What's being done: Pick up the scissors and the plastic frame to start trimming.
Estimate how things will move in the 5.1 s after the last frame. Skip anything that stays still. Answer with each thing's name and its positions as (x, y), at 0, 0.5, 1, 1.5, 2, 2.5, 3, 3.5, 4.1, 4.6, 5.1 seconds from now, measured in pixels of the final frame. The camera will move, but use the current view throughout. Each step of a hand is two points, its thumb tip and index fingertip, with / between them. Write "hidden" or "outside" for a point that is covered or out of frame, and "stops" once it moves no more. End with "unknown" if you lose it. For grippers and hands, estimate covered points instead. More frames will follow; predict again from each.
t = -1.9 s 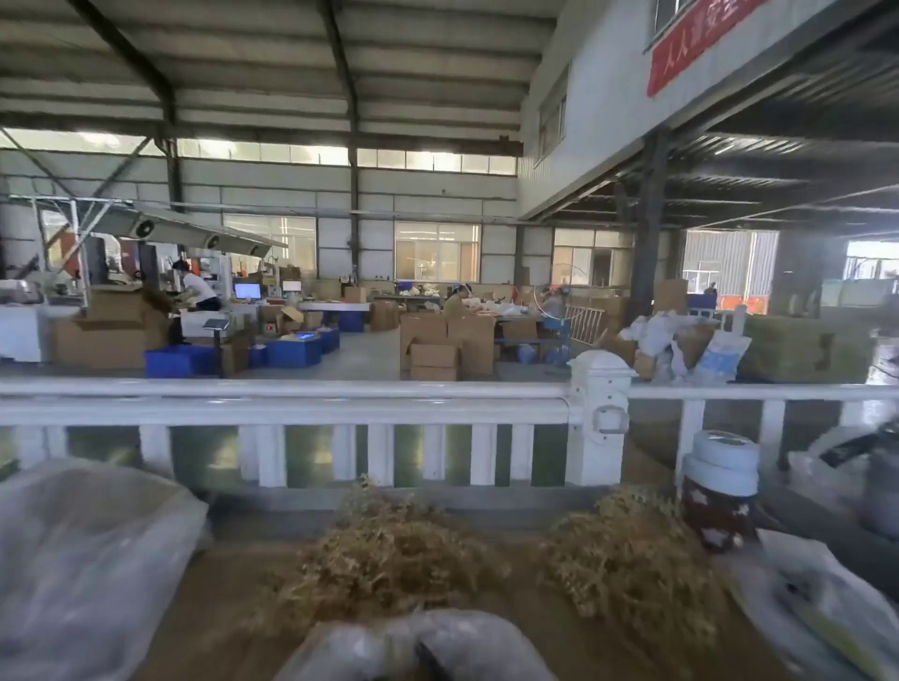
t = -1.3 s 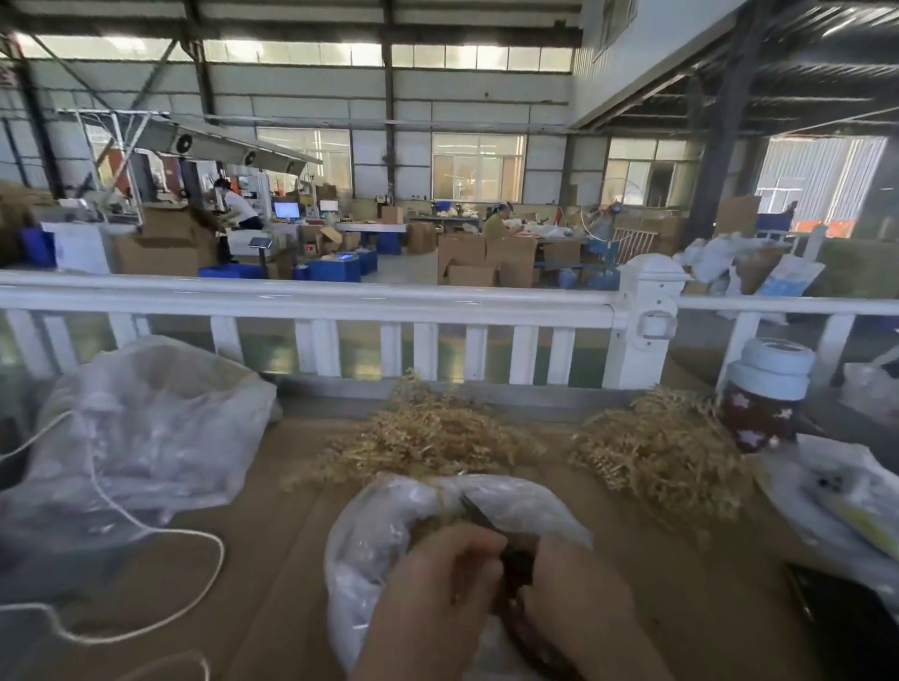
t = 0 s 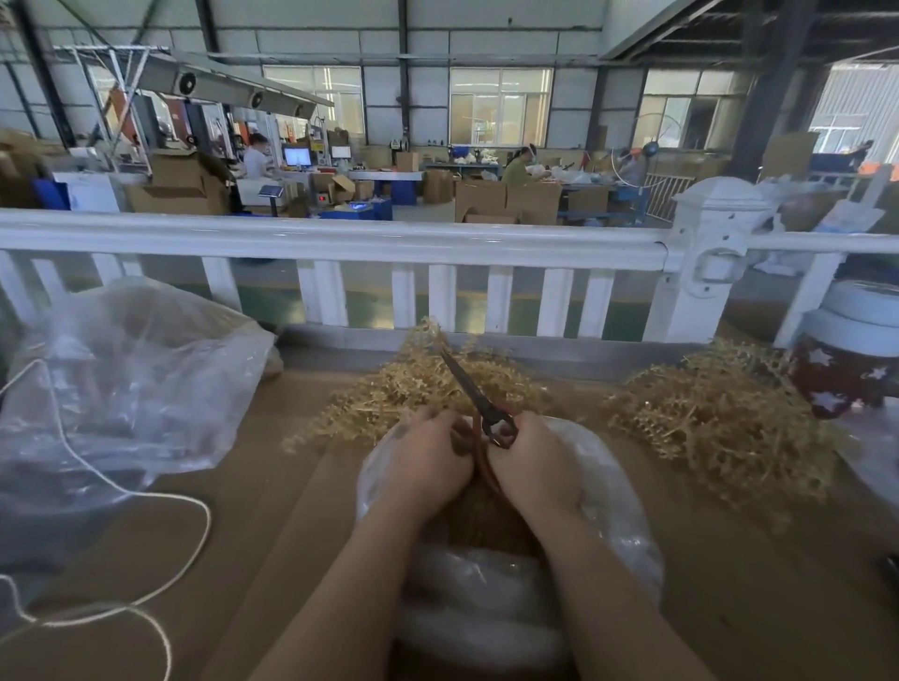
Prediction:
red-handled scissors: (492, 420) (494, 392) (496, 396) (527, 375) (550, 360) (552, 355) (521, 366) (525, 361) (513, 363) (520, 371) (519, 414)
gold plastic sprig frame: hidden hidden (428, 403) (461, 377) (486, 390) (503, 412) (477, 400) (477, 407) (472, 419) (467, 416) (429, 395)
left hand: (467, 447)/(472, 433) (422, 411)/(410, 434) (451, 422)/(422, 411) (460, 381)/(450, 364) (514, 417)/(478, 404) (505, 411)/(500, 412) (484, 413)/(476, 419) (476, 415)/(473, 423) (499, 426)/(493, 432) (491, 422)/(488, 427) (454, 397)/(459, 406)
right hand: (484, 428)/(502, 433) (488, 414)/(502, 415) (485, 415)/(493, 416) (502, 371)/(494, 388) (509, 384)/(499, 383) (507, 384)/(505, 375) (482, 398)/(494, 394) (491, 404)/(502, 394) (478, 402)/(493, 397) (486, 403)/(500, 401) (493, 446)/(504, 425)

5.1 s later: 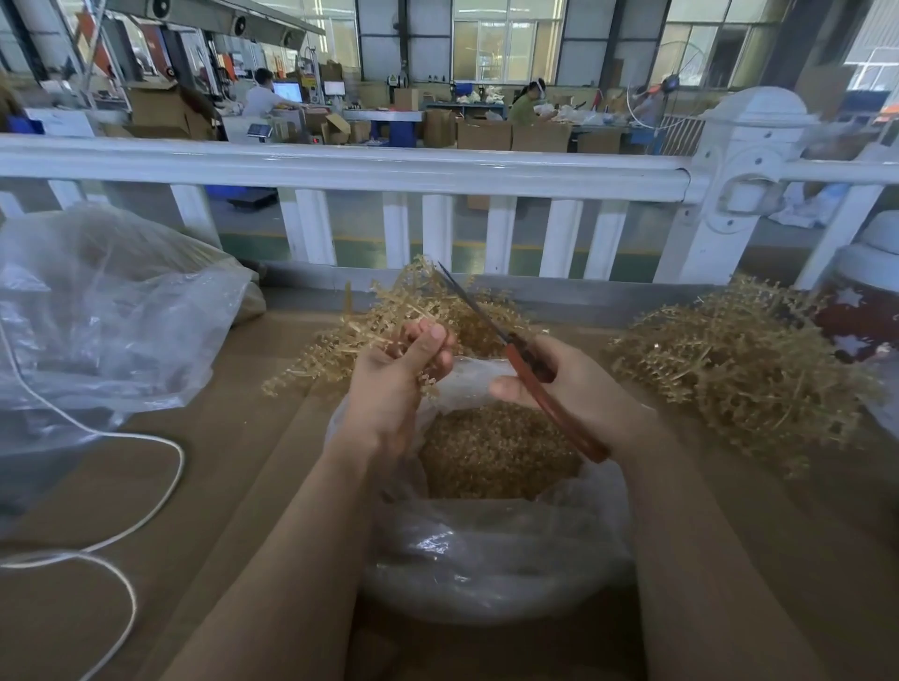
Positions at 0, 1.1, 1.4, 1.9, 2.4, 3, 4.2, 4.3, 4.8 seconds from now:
red-handled scissors: (515, 350) (497, 358) (497, 359) (499, 356) (497, 356) (495, 354) (503, 326) stops
gold plastic sprig frame: (416, 329) (417, 325) (414, 327) (417, 329) (415, 331) (417, 335) (453, 358) stops
left hand: (443, 332)/(448, 341) (443, 332)/(444, 340) (442, 333)/(441, 338) (451, 341)/(447, 343) (434, 324)/(445, 328) (445, 324)/(454, 324) (473, 353)/(470, 357) (475, 355)/(473, 362) (459, 343)/(459, 347)
right hand: (485, 382)/(498, 363) (463, 395)/(506, 383) (469, 394)/(513, 386) (464, 395)/(517, 384) (462, 396)/(514, 385) (466, 394)/(519, 380) (484, 360)/(506, 360) (480, 359)/(495, 349) (475, 357)/(495, 341)

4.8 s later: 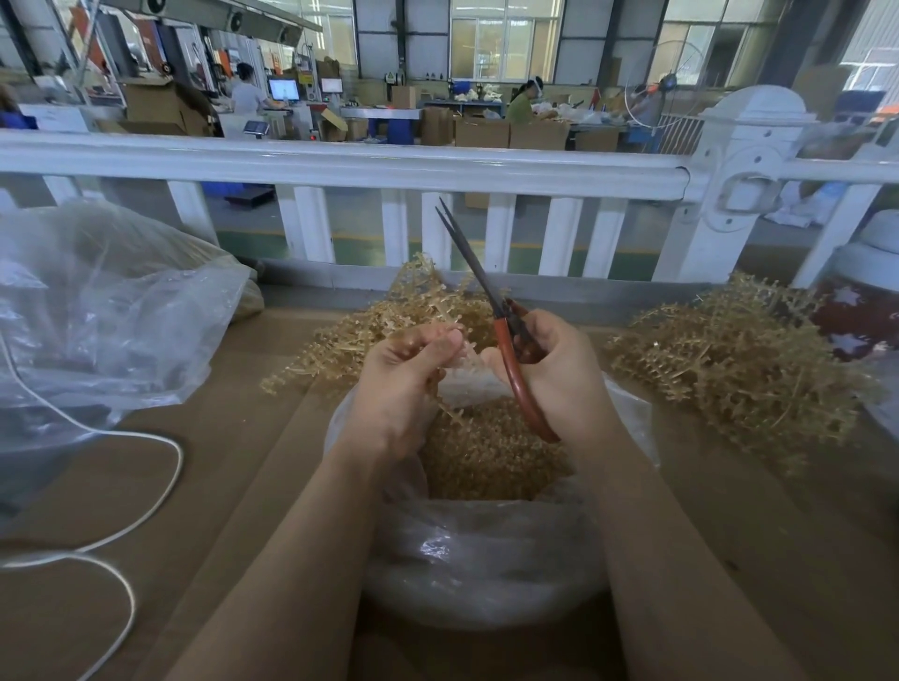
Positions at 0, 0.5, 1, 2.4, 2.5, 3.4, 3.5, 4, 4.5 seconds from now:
red-handled scissors: (504, 317) (496, 350) stops
gold plastic sprig frame: (449, 351) (430, 339) stops
left hand: (460, 340)/(460, 343) (437, 328)/(443, 329) (437, 327)/(436, 328) (435, 329)/(434, 323) (435, 330)/(433, 324) (434, 318)/(445, 320) stops
right hand: (476, 354)/(496, 338) (463, 382)/(502, 359) (461, 385)/(512, 369) (458, 386)/(512, 376) (459, 386)/(512, 374) (462, 384)/(523, 375) (461, 386)/(521, 376) (462, 383)/(519, 374) (459, 389)/(514, 372)

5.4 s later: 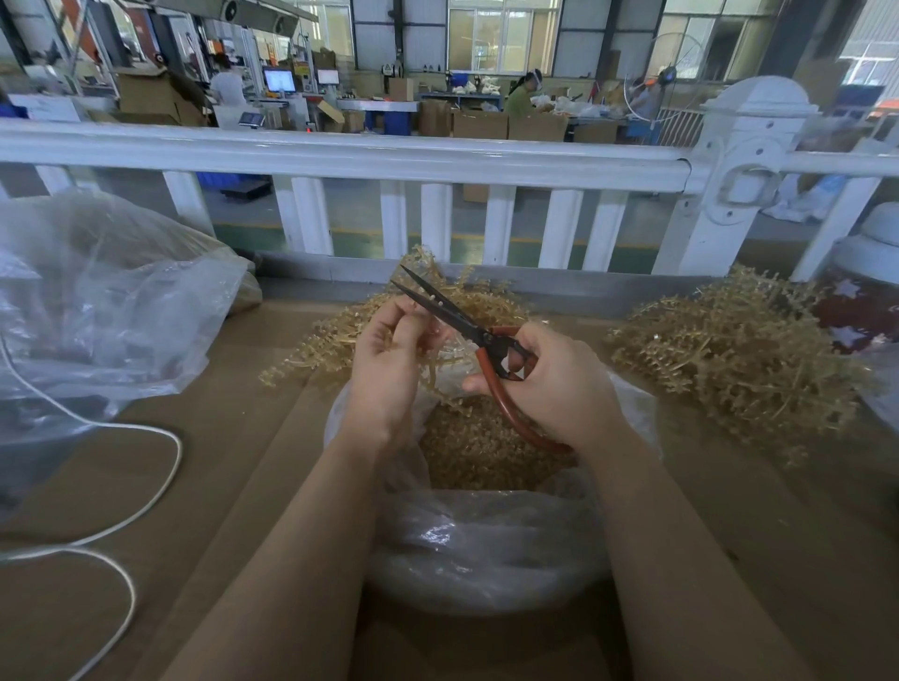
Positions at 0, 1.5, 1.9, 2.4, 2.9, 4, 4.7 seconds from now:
red-handled scissors: (490, 341) (493, 345) (494, 342) (494, 342) (494, 342) (570, 277) (531, 284)
gold plastic sprig frame: (435, 343) (439, 338) (442, 337) (443, 336) (446, 335) (471, 311) (468, 316)
left hand: (422, 314)/(439, 314) (425, 321)/(443, 319) (424, 317)/(445, 329) (428, 311)/(450, 326) (433, 310)/(464, 312) (467, 315)/(436, 304) (474, 342)/(482, 351)
right hand: (459, 383)/(508, 370) (457, 381)/(503, 367) (460, 379)/(511, 369) (457, 377)/(509, 367) (453, 376)/(505, 367) (512, 312)/(536, 312) (489, 322)/(513, 316)

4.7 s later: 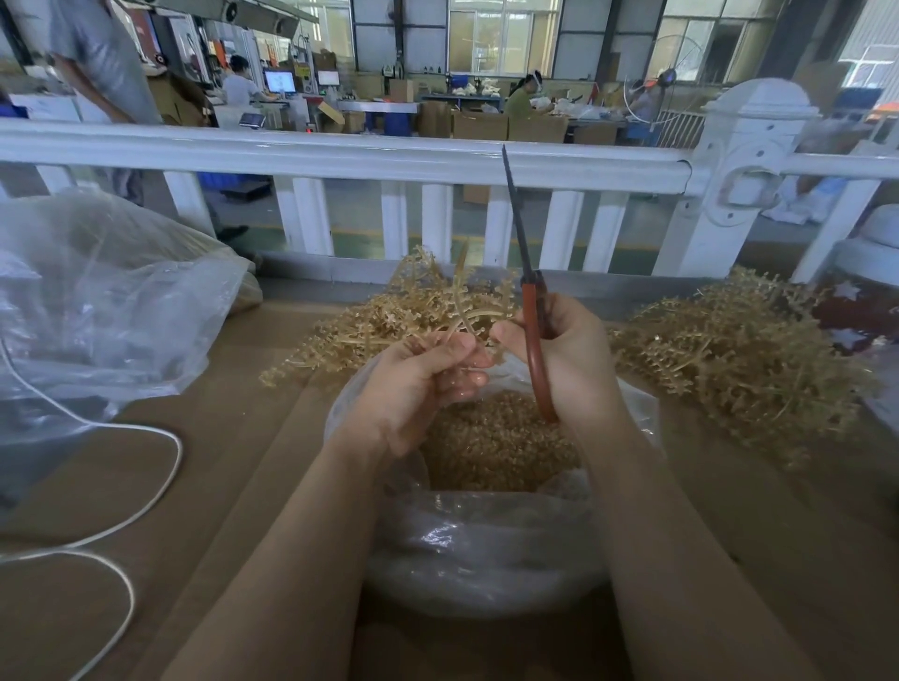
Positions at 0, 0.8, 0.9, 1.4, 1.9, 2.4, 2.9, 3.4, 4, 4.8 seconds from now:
red-handled scissors: (531, 285) (508, 322) (503, 332) (500, 348) (497, 348) (497, 346) (497, 344) (497, 345) (498, 343) (521, 305)
gold plastic sprig frame: (468, 317) (419, 304) (419, 303) (416, 299) (415, 296) (414, 294) (418, 293) (419, 294) (418, 294) (456, 306)
left hand: (474, 343)/(482, 353) (449, 327)/(442, 323) (446, 328)/(439, 324) (445, 330)/(446, 333) (442, 330)/(443, 332) (444, 324)/(442, 324) (448, 324)/(446, 326) (442, 327)/(444, 331) (444, 337)/(449, 335) (479, 349)/(473, 342)
right hand: (489, 324)/(513, 318) (473, 350)/(501, 342) (470, 365)/(498, 352) (466, 382)/(504, 361) (462, 382)/(512, 370) (464, 381)/(517, 373) (466, 378)/(514, 364) (462, 381)/(512, 369) (465, 377)/(524, 370) (481, 335)/(502, 335)

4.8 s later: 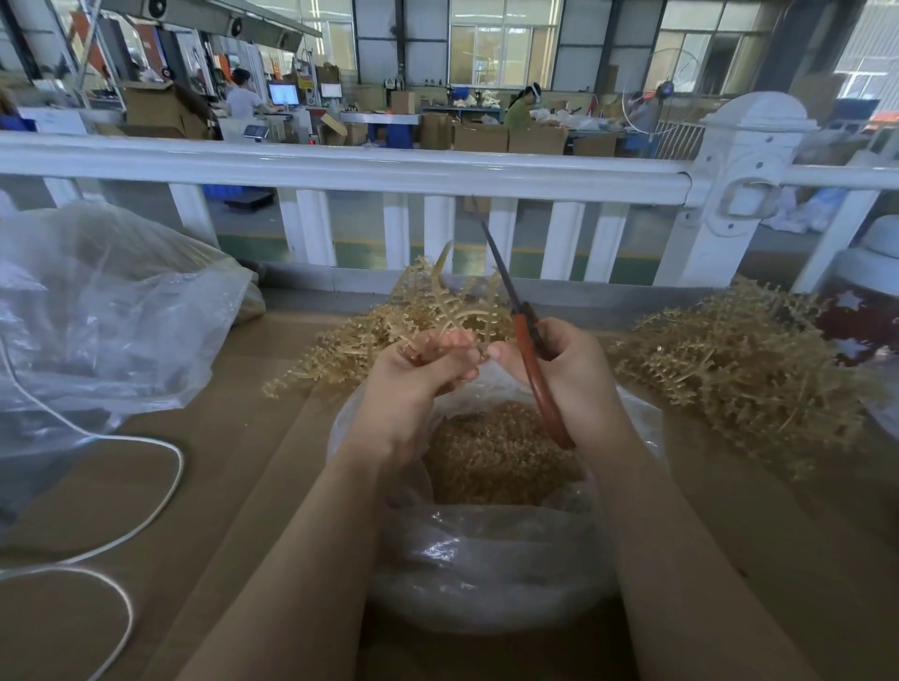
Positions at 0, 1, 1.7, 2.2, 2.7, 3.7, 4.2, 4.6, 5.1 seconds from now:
red-handled scissors: (523, 316) (500, 351) (493, 352) (493, 351) (500, 346) (518, 313) (511, 330) (507, 347) (494, 349)
gold plastic sprig frame: (458, 317) (431, 316) (427, 317) (429, 318) (423, 315) (459, 338) (456, 334) (451, 332) (440, 332)
left hand: (481, 360)/(475, 353) (440, 332)/(448, 341) (439, 336)/(446, 338) (437, 333)/(446, 338) (424, 326)/(430, 326) (450, 332)/(454, 341) (442, 332)/(448, 334) (439, 334)/(447, 338) (441, 346)/(453, 344)
right hand: (483, 345)/(504, 346) (465, 391)/(511, 362) (461, 388)/(514, 369) (463, 381)/(514, 368) (466, 374)/(518, 375) (481, 348)/(505, 334) (480, 362)/(516, 361) (479, 376)/(524, 365) (462, 381)/(517, 365)

